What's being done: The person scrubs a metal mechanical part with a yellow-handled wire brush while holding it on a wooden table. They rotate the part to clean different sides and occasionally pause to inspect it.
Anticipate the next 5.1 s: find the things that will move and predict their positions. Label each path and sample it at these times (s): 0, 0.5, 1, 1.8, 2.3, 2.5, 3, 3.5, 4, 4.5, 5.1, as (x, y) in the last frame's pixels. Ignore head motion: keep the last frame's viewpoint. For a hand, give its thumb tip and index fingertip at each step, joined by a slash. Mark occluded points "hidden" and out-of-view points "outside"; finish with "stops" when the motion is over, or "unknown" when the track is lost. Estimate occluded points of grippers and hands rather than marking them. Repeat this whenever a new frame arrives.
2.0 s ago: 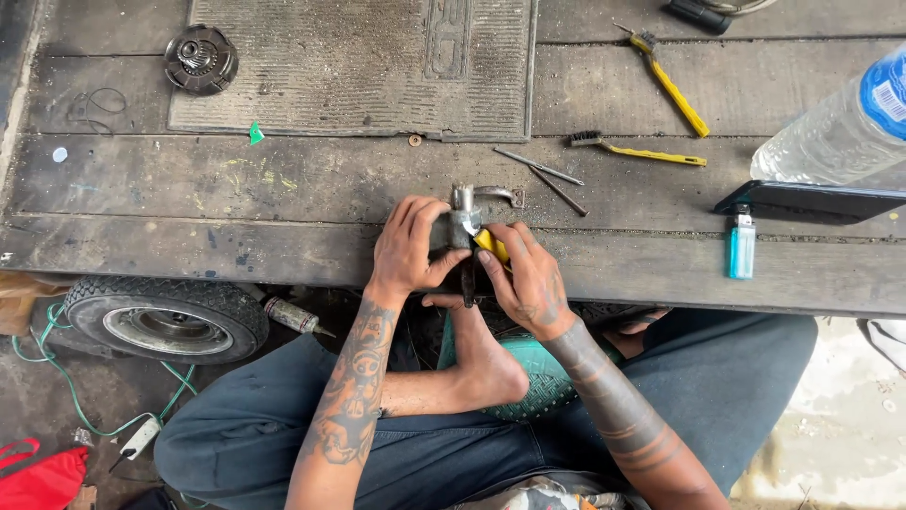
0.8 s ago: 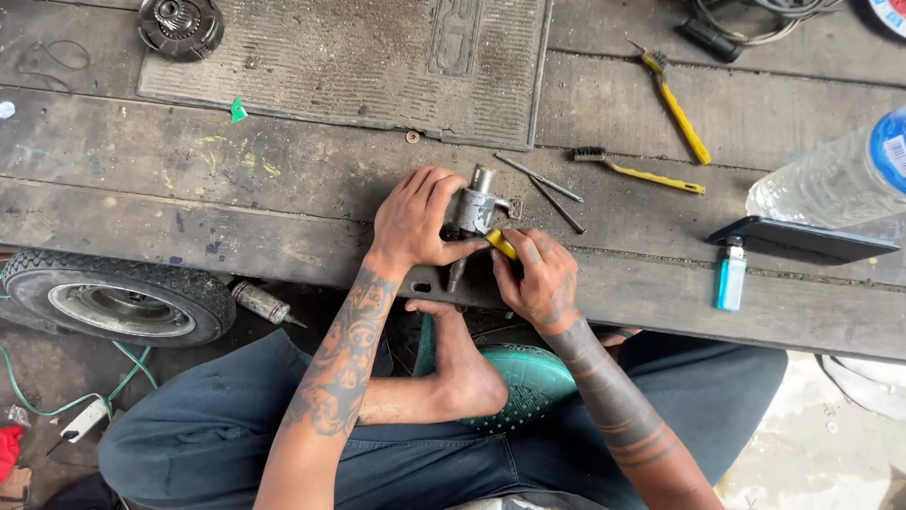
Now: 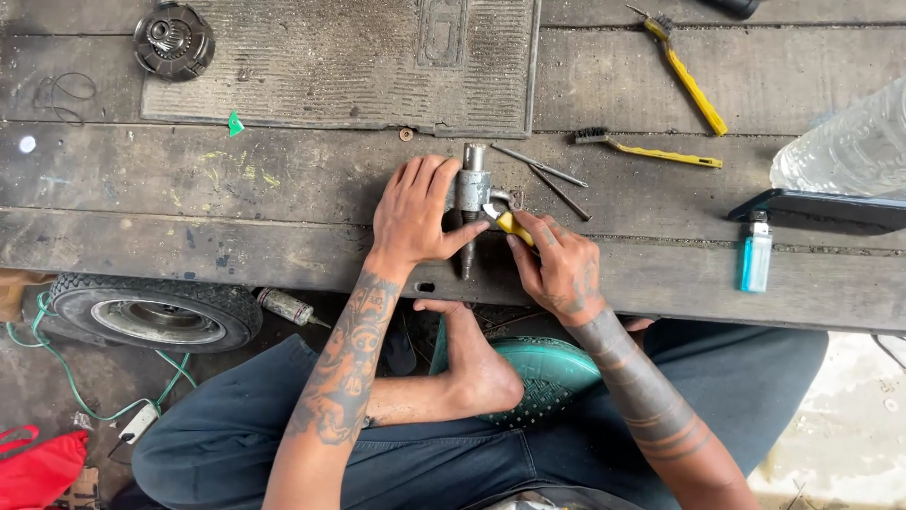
yellow utility knife: (517, 229) (505, 229) (519, 234) (458, 276) (450, 280) (449, 285) (457, 285) stops
left hand: (490, 228)/(460, 168) (488, 227)/(461, 169) (482, 229)/(455, 175) (429, 284)/(402, 214) (453, 292)/(402, 213) (442, 301)/(400, 216) (435, 283)/(403, 211) (439, 281)/(404, 211) (435, 283)/(404, 210) stops
right hand: (512, 235)/(514, 216) (509, 239)/(505, 220) (515, 244)/(519, 220) (456, 285)/(456, 264) (452, 291)/(454, 271) (446, 296)/(450, 276) (455, 295)/(455, 273) stops

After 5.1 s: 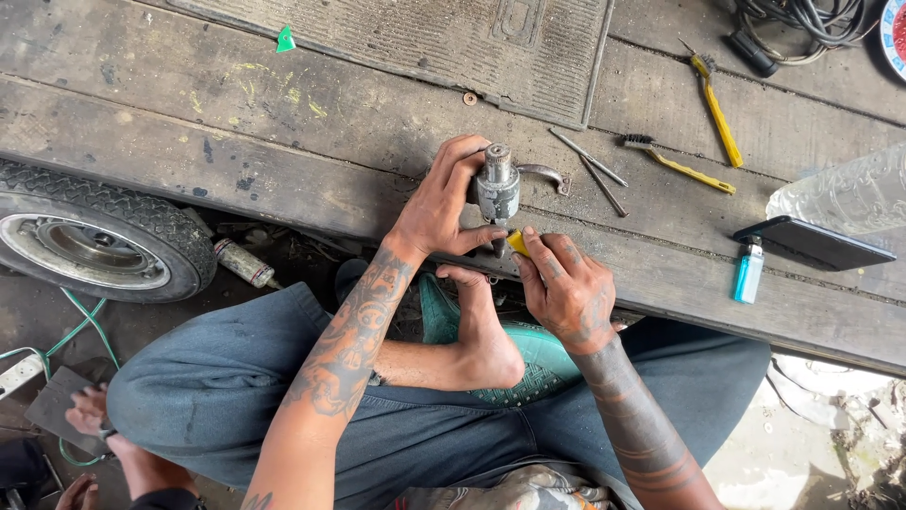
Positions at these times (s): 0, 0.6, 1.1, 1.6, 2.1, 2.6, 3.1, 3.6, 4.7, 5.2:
yellow utility knife: (521, 245) (519, 239) (521, 240) (521, 241) (521, 238) (522, 236) (566, 230) (576, 262) (589, 218) (589, 199)
left hand: (510, 239)/(490, 164) (509, 233)/(487, 166) (510, 234)/(487, 165) (512, 235)/(489, 163) (511, 232)/(488, 162) (515, 229)/(488, 162) (516, 234)/(489, 156) (519, 223)/(491, 154) (522, 210)/(503, 148) (537, 214)/(515, 155)
right hand: (520, 254)/(525, 237) (520, 249)/(523, 230) (520, 252)/(525, 233) (520, 251)/(527, 232) (518, 250)/(526, 231) (519, 246)/(527, 229) (578, 235)/(560, 223) (581, 225)/(555, 233) (596, 194)/(578, 204) (586, 188)/(580, 188)

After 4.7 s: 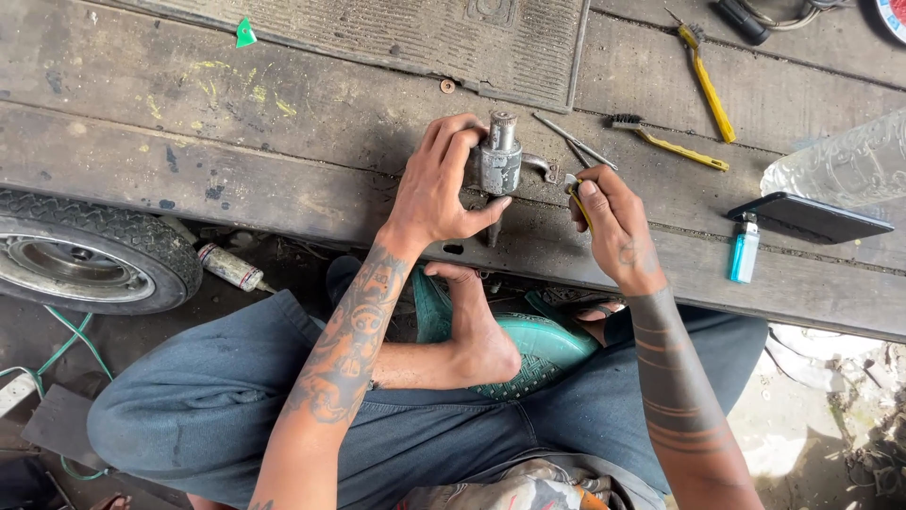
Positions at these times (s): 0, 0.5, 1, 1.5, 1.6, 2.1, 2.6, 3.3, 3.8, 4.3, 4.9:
yellow utility knife: (580, 207) (580, 187) (611, 198) (634, 217) (635, 217) (583, 217) (578, 201) (510, 156) (506, 161) (503, 158) (532, 146)
left hand: (510, 203)/(486, 140) (526, 206)/(500, 145) (492, 246)/(487, 183) (472, 217)/(463, 195) (482, 192)/(474, 180) (513, 103)/(504, 91) (491, 96)/(502, 100) (454, 81)/(471, 101) (490, 165)/(463, 119) (502, 186)/(453, 132) (470, 150)/(452, 124)
right hand: (587, 182)/(568, 193) (576, 176)/(570, 175) (604, 193)/(596, 189) (639, 213)/(624, 207) (639, 217)/(624, 211) (569, 215)/(571, 198) (565, 203)/(568, 180) (510, 165)/(496, 138) (504, 170)/(495, 150) (506, 166)/(497, 149) (523, 156)/(523, 130)

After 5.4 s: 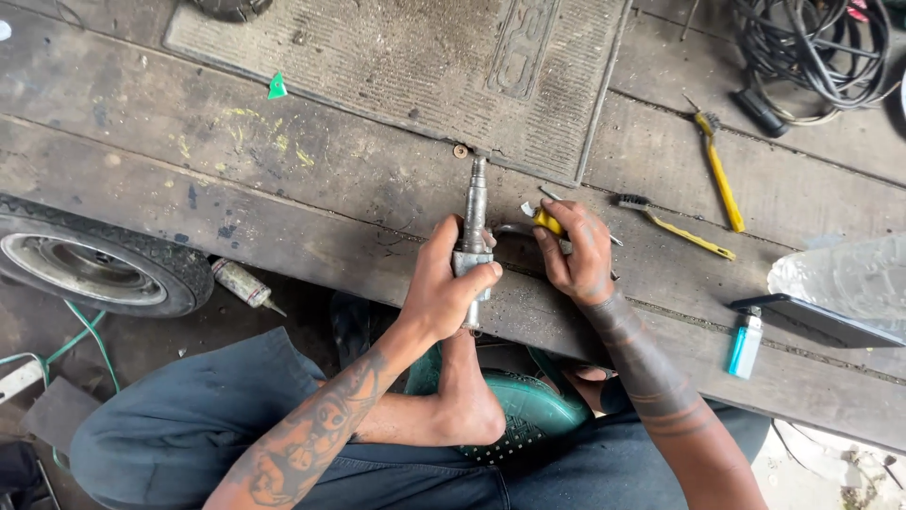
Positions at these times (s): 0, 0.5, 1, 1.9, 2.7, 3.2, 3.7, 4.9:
yellow utility knife: (551, 224) (604, 302) (611, 314) (612, 315) (612, 315) (612, 316) (613, 316) (620, 271)
left hand: (499, 275)/(488, 249) (479, 251)/(477, 233) (500, 242)/(486, 234) (522, 332)/(497, 310) (510, 364)/(491, 336) (517, 391)/(510, 353) (572, 239)/(563, 220) (583, 288)/(589, 214)
right hand: (538, 227)/(546, 201) (593, 306)/(599, 291) (597, 316)/(607, 299) (599, 317)/(612, 303) (601, 316)/(612, 299) (601, 315)/(612, 303) (602, 317)/(613, 300) (610, 269)/(615, 248)

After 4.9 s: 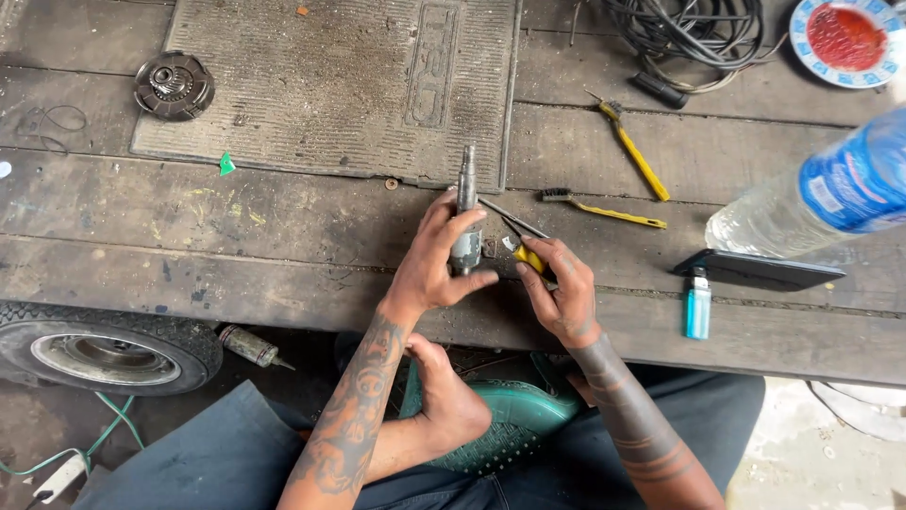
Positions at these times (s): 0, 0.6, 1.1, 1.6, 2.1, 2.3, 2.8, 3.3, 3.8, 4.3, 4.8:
yellow utility knife: (532, 259) (492, 257) (556, 289) (683, 289) (581, 293) (526, 276) (524, 263) (497, 263) (489, 259) stops
left hand: (497, 281)/(487, 215) (490, 273)/(479, 204) (498, 269)/(478, 205) (494, 263)/(481, 209) (493, 266)/(475, 211) (502, 274)/(480, 213) (494, 272)/(476, 204) (491, 275)/(482, 207) (485, 270)/(479, 209) (474, 259)/(476, 207) (473, 257)/(477, 209)
right hand: (522, 259)/(523, 239) (492, 266)/(489, 247) (549, 296)/(558, 280) (688, 295)/(684, 282) (570, 303)/(583, 277) (527, 288)/(520, 255) (517, 270)/(522, 248) (495, 270)/(496, 252) (488, 267)/(488, 254) (482, 264)/(481, 251) (483, 263)/(481, 251)

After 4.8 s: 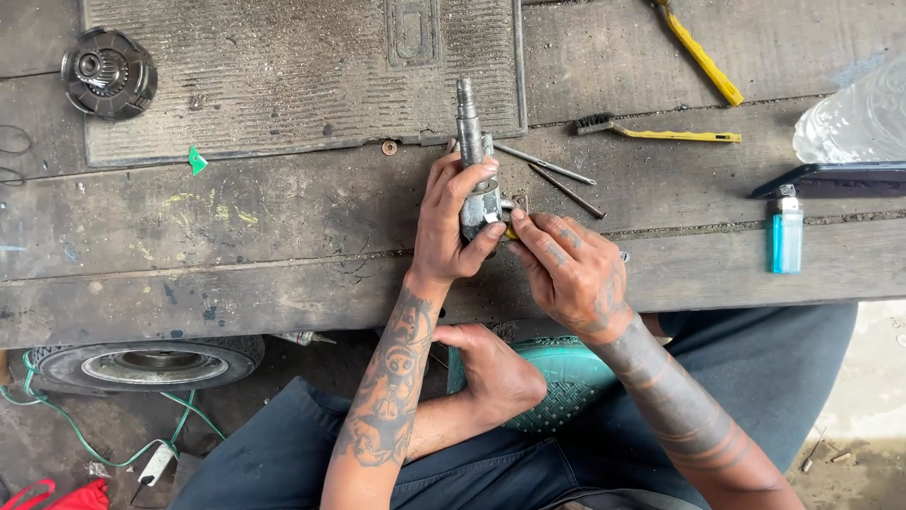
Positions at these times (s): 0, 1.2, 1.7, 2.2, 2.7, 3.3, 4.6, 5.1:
yellow utility knife: (514, 234) (509, 226) (513, 224) (506, 225) (503, 226) (501, 228) (496, 216) (499, 215)
left hand: (501, 232)/(495, 169) (496, 222)/(491, 172) (499, 220)/(493, 174) (493, 222)/(487, 173) (487, 223)/(485, 173) (487, 222)/(484, 175) (481, 208)/(476, 179) (483, 206)/(477, 177)
right hand: (514, 237)/(509, 222) (506, 230)/(504, 211) (510, 229)/(512, 211) (507, 229)/(505, 213) (503, 230)/(501, 214) (498, 230)/(499, 215) (496, 222)/(495, 205) (496, 219)/(496, 204)

